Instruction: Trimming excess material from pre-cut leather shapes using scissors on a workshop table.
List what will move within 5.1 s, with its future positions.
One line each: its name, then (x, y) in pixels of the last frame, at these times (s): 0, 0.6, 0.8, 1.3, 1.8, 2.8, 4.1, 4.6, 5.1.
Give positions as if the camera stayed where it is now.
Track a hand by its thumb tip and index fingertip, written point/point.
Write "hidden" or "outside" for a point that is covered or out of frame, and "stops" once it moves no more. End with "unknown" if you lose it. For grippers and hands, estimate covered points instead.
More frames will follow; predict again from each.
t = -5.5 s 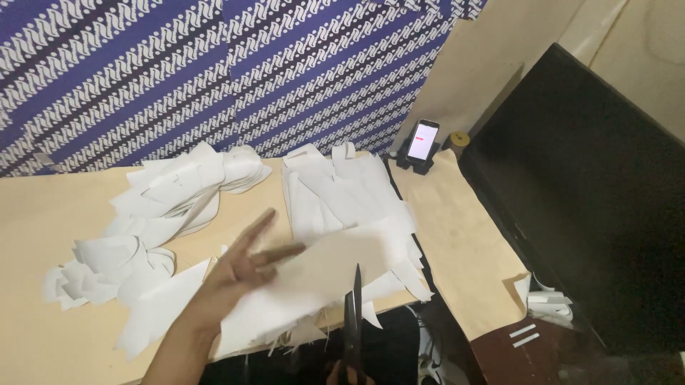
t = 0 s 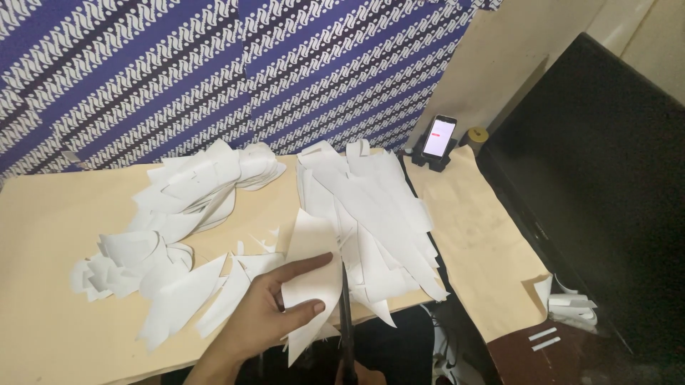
black scissors: hidden hidden hidden hidden hidden (354, 314) (350, 297) (351, 293) (358, 310)
white curved leather piece: (314, 280) (315, 291) (314, 289) (308, 290) (314, 303) (320, 305) (316, 283) (286, 280) (196, 298)
left hand: (321, 302)/(329, 258) (332, 293)/(324, 247) (329, 293)/(321, 243) (324, 295)/(322, 242) (331, 313)/(333, 256) (338, 320)/(342, 264) (334, 293)/(334, 246) (287, 274)/(299, 261) (246, 312)/(234, 293)

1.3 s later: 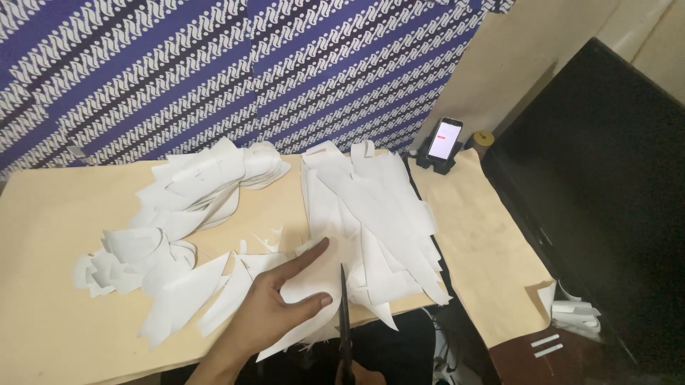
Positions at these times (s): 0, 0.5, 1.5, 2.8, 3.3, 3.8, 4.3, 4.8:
black scissors: hidden hidden (356, 315) (351, 297) (354, 294) (360, 311) (368, 318) (379, 314)
white curved leather piece: (314, 291) (320, 303) (326, 306) (321, 283) (289, 280) (199, 295) stops
white curved leather piece: hidden hidden hidden hidden (333, 309) (333, 309) (333, 309) (321, 272)
left hand: (329, 296)/(327, 242) (335, 314)/(338, 256) (342, 321)/(347, 264) (338, 294)/(339, 247) (290, 274)/(303, 261) (249, 311)/(237, 291) (329, 308)/(312, 282) (308, 249)/(311, 252)

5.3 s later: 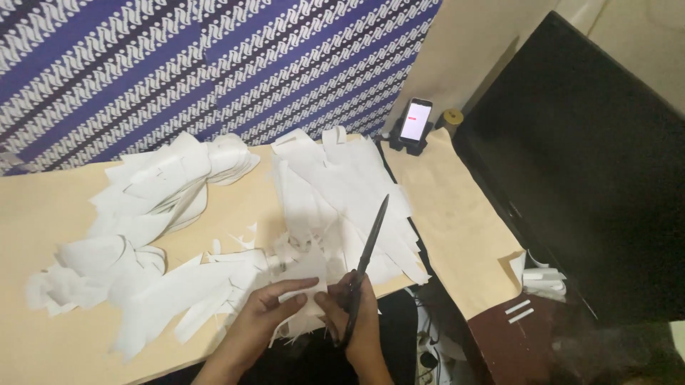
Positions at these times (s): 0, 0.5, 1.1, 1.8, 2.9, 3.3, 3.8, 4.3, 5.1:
black scissors: (359, 276) (324, 320) (323, 314) (324, 308) (332, 305) (333, 304) (332, 299) (333, 296) (340, 302)
white curved leather piece: (303, 289) (264, 233) (280, 250) (284, 249) (294, 257) (283, 260) (302, 272) (302, 274) (313, 294)
left hand: (306, 293)/(313, 268) (283, 263)/(274, 221) (297, 282)/(289, 235) (305, 283)/(292, 232) (310, 278)/(300, 235) (291, 261)/(289, 234) (309, 276)/(305, 238) (309, 277)/(307, 239) (329, 279)/(326, 242)
right hand: (317, 292)/(339, 294) (316, 350)/(305, 345) (317, 338)/(314, 324) (322, 348)/(317, 354) (329, 344)/(321, 348) (325, 329)/(336, 321) (329, 331)/(330, 312) (318, 325)/(322, 333) (327, 340)/(326, 307)

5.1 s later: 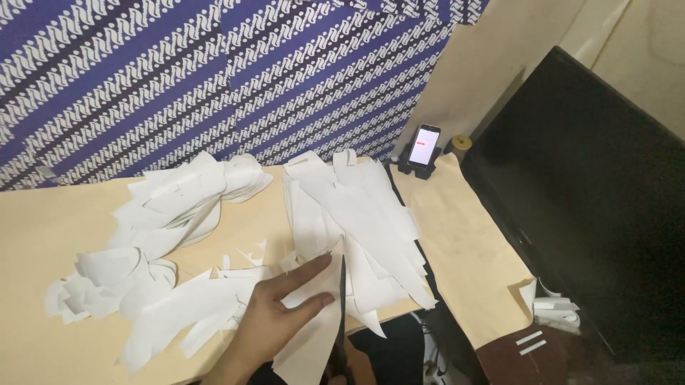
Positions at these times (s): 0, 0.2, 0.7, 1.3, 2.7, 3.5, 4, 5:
black scissors: (341, 323) (344, 323) (343, 322) (343, 320) (325, 334) (329, 336) (331, 333) (336, 339)
white curved leather piece: (314, 312) (316, 315) (314, 318) (318, 316) (252, 216) (281, 236) (283, 236) (298, 251)
left hand: (329, 297)/(328, 261) (331, 300)/(330, 263) (328, 298)/(329, 261) (334, 291)/(335, 260) (283, 261)/(270, 229) (309, 288)/(298, 249) (312, 289)/(303, 251) (323, 295)/(313, 258)
right hand: (327, 361)/(327, 328) (327, 357)/(322, 334) (329, 354)/(326, 340) (331, 339)/(331, 343) (318, 361)/(312, 347) (329, 365)/(312, 340) (323, 366)/(320, 372) (326, 375)/(324, 381)

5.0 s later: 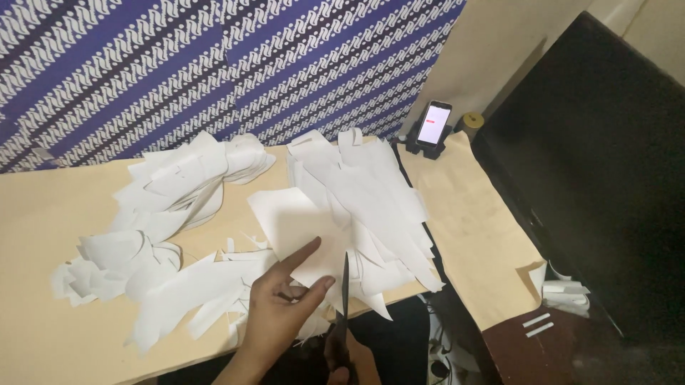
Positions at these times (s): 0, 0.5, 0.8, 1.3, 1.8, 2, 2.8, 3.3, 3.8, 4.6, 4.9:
black scissors: (342, 321) (342, 325) (340, 325) (347, 329) (342, 341) (343, 342) (342, 347) (348, 346) (342, 352) stops
white curved leather piece: (303, 235) (301, 236) (300, 236) (315, 257) (315, 271) (321, 284) (320, 288) (324, 293) (316, 294) (299, 291) (292, 294)
left hand: (329, 281)/(319, 242) (327, 279)/(318, 241) (328, 281)/(321, 243) (335, 304)/(331, 265) (332, 305)/(324, 262) (334, 314)/(326, 270) (333, 298)/(322, 263) (336, 309)/(325, 266) (330, 304)/(320, 263) (312, 300)/(310, 255) (303, 301)/(300, 253)
right hand: (333, 356)/(331, 361) (332, 357)/(329, 359) (335, 357)/(330, 359) (327, 347)/(326, 354) (328, 361)/(327, 367) (331, 367)/(319, 345) (334, 373)/(318, 365) (344, 379)/(330, 383) (357, 378)/(331, 364) outside outside

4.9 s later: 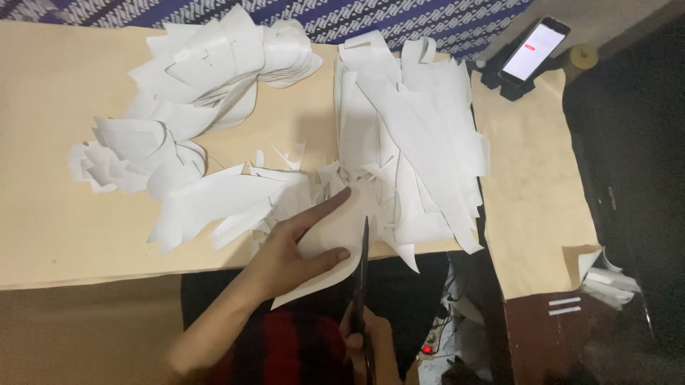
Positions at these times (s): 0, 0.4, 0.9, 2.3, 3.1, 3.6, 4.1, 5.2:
black scissors: (360, 291) (360, 286) (363, 280) (361, 274) (383, 261) (392, 249) (405, 252) (436, 140)
white curved leather piece: (330, 237) (329, 244) (325, 244) (327, 244) (234, 199) (226, 196) stops
left hand: (344, 252)/(349, 194) (338, 258)/(346, 202) (332, 257)/(340, 200) (332, 256)/(340, 202) (234, 205)/(237, 208) (342, 240)/(324, 207) (348, 205)/(332, 175) (342, 215)/(357, 209)
right hand: (348, 317)/(345, 332) (347, 326)/(339, 318) (347, 311)/(347, 322) (353, 293)/(347, 303) (376, 272)/(372, 285) (379, 272)/(375, 271) (393, 271)/(389, 268) (432, 157)/(444, 154)

